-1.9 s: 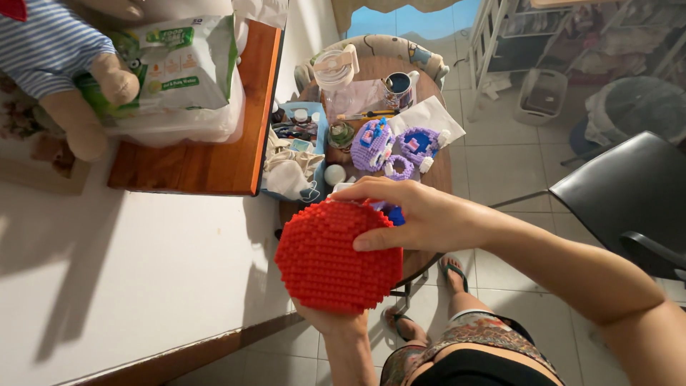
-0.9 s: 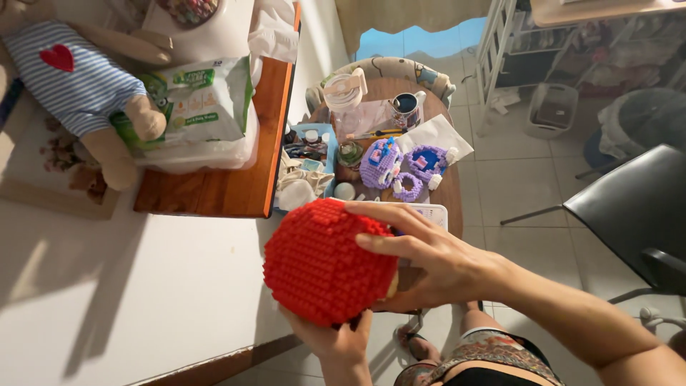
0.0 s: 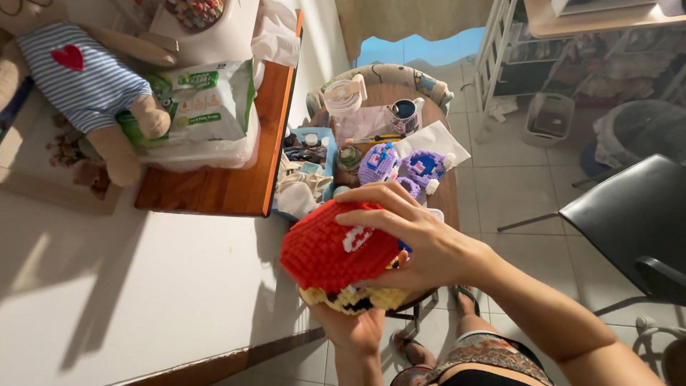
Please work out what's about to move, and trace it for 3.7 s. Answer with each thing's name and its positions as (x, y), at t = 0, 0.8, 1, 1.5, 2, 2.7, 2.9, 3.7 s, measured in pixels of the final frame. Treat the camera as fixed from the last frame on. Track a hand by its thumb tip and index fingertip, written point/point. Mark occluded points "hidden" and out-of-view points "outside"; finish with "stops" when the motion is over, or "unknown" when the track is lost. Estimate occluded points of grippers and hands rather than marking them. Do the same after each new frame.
building-block Mario head with red cap: (345, 255) (349, 272) (346, 267) (347, 266) (353, 256) (353, 261) (350, 262) (340, 268)
left hand: (300, 277)/(330, 239) (306, 286)/(338, 249) (301, 290)/(334, 255) (305, 295)/(322, 267) (307, 290)/(322, 257) (312, 280)/(337, 245) (312, 283)/(340, 249) (305, 290)/(334, 253)
right hand: (366, 286)/(341, 218) (382, 303)/(353, 219) (371, 293)/(355, 214) (360, 291)/(354, 230) (359, 293)/(371, 218) (369, 300)/(370, 247) (369, 317)/(361, 244) (378, 302)/(356, 236)

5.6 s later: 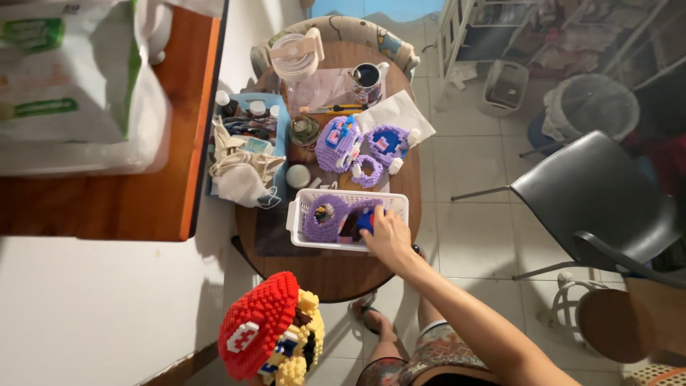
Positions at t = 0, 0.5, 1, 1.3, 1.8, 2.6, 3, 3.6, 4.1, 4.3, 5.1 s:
building-block Mario head with red cap: hidden hidden (244, 348) (225, 376) outside (238, 360) (253, 344) (236, 351) (273, 273) (306, 245) (312, 212)
building-block Mario body in blue overalls: (366, 221) (363, 217) (344, 224) (313, 261) (306, 277) (304, 273) (303, 271) (302, 282) (367, 235) (397, 224) (359, 264)
right hand: (362, 232)/(378, 214) (362, 221)/(381, 208) (356, 239)/(357, 205) (332, 276)/(319, 239) (324, 291)/(303, 288) (310, 286)/(293, 271) (310, 289)/(296, 272) (301, 286)/(300, 263) (368, 230)/(369, 211) (404, 210)/(403, 198) (364, 257)/(355, 236)

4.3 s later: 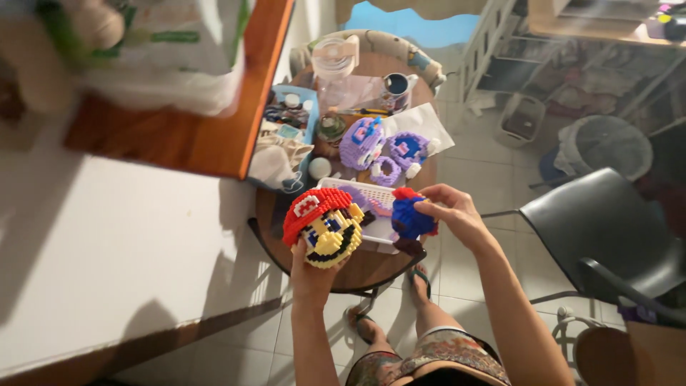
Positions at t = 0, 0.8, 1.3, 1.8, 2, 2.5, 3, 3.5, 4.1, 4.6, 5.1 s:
building-block Mario head with red cap: (324, 227) (332, 199) (345, 198) (339, 207) (329, 208) (318, 202) (325, 220) (283, 259) (285, 277) (317, 253) (396, 205)
building-block Mario body in blue overalls: (412, 218) (374, 244) (361, 244) (360, 249) (357, 247) (363, 241) (392, 201) (383, 216) (350, 196) (336, 207) (337, 202)
left hand: (298, 242)/(314, 224) (308, 212)/(326, 194) (324, 215)/(357, 201) (322, 224)/(350, 207) (312, 227)/(339, 206) (301, 217)/(322, 199) (308, 236)/(318, 226) (244, 286)/(267, 252) (247, 298)/(268, 270) (278, 269)/(296, 249) (341, 218)/(348, 208)
right hand: (420, 205)/(419, 196) (380, 237)/(373, 220) (353, 238)/(358, 217) (354, 234)/(366, 213) (354, 228)/(365, 212) (375, 218)/(367, 225) (409, 180)/(390, 185) (387, 199)/(376, 198) (336, 200)/(362, 186) (343, 218)/(353, 197) (423, 194)/(401, 193)

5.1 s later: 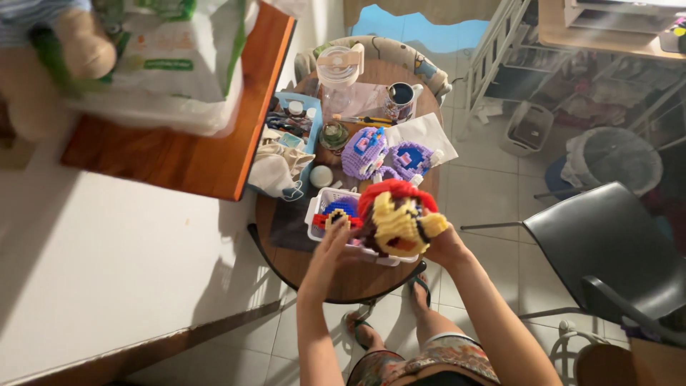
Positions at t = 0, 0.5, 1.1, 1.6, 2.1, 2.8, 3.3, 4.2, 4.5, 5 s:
building-block Mario head with red cap: (399, 219) (419, 203) (433, 185) (427, 187) (409, 193) (377, 192) (370, 202) (365, 201) (362, 196) (357, 191)
building-block Mario body in blue overalls: (339, 216) (341, 219) (350, 223) (352, 228) (328, 247) (352, 268) (368, 274) (367, 269) (368, 264) (361, 259)
left hand: (342, 233)/(349, 221) (351, 237)/(320, 206) (354, 218)/(339, 207) (334, 245)/(347, 223) (314, 263)/(327, 235) (361, 285)/(339, 249) (378, 292)/(364, 262) (362, 271)/(360, 254) (363, 263)/(362, 255) (350, 255)/(356, 250)
right hand: (426, 209)/(404, 207) (448, 200)/(420, 198) (462, 185)/(430, 179) (460, 188)/(427, 182) (437, 194)/(416, 186) (395, 196)/(396, 156) (381, 210)/(382, 161) (372, 197)/(374, 169) (368, 186)/(373, 174) (365, 181)/(366, 171)

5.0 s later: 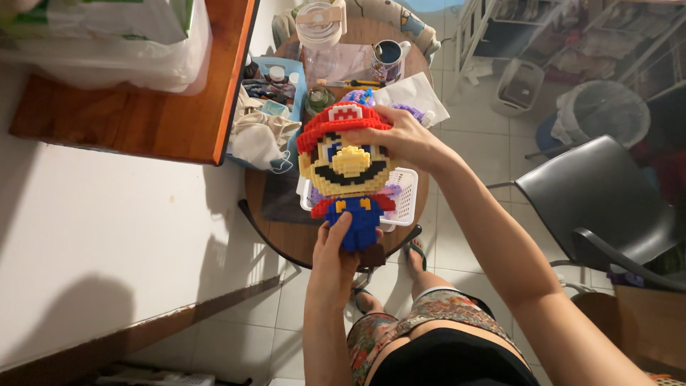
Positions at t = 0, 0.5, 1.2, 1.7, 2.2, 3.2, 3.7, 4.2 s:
building-block Mario head with red cap: (345, 149) (345, 148) (347, 151) (352, 151) (355, 153) (365, 168) (387, 173) (381, 169)
building-block Mario body in blue overalls: (354, 220) (352, 221) (352, 223) (356, 226) (356, 232) (354, 247) (355, 244) (359, 235)
left hand: (342, 216)/(348, 211) (340, 216)/(349, 210) (342, 218)/(349, 212) (345, 221)/(352, 215) (354, 229)/(347, 215) (380, 249)/(370, 225) (401, 240)/(316, 199) (400, 232)/(319, 206)
right hand: (353, 136)/(354, 128) (353, 135)/(353, 122) (354, 140)/(354, 126) (363, 147)/(365, 117) (370, 153)/(367, 116) (388, 149)/(375, 99) (455, 131)/(375, 108) (423, 112)/(371, 112)

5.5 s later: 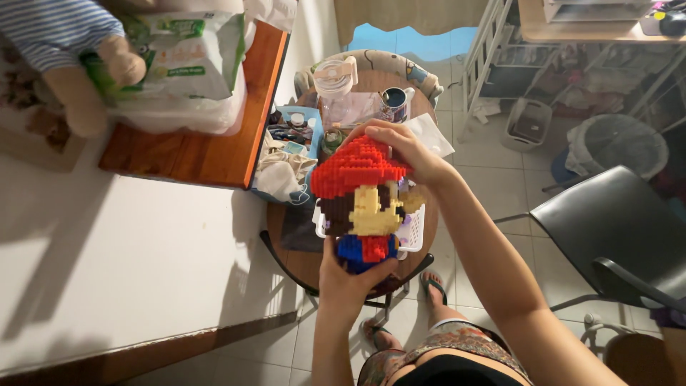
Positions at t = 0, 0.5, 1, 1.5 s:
building-block Mario head with red cap: (362, 187) (352, 198) (324, 235) (285, 264)
building-block Mario body in blue overalls: (367, 251) (377, 266) (364, 276) (338, 293)
left hand: (393, 262)/(356, 222) (361, 280)/(349, 232) (285, 269)/(320, 241) (259, 300)/(285, 265)
right hand: (373, 127)/(351, 141) (335, 137)/(343, 159) (289, 190)/(303, 204) (306, 189)/(302, 190)

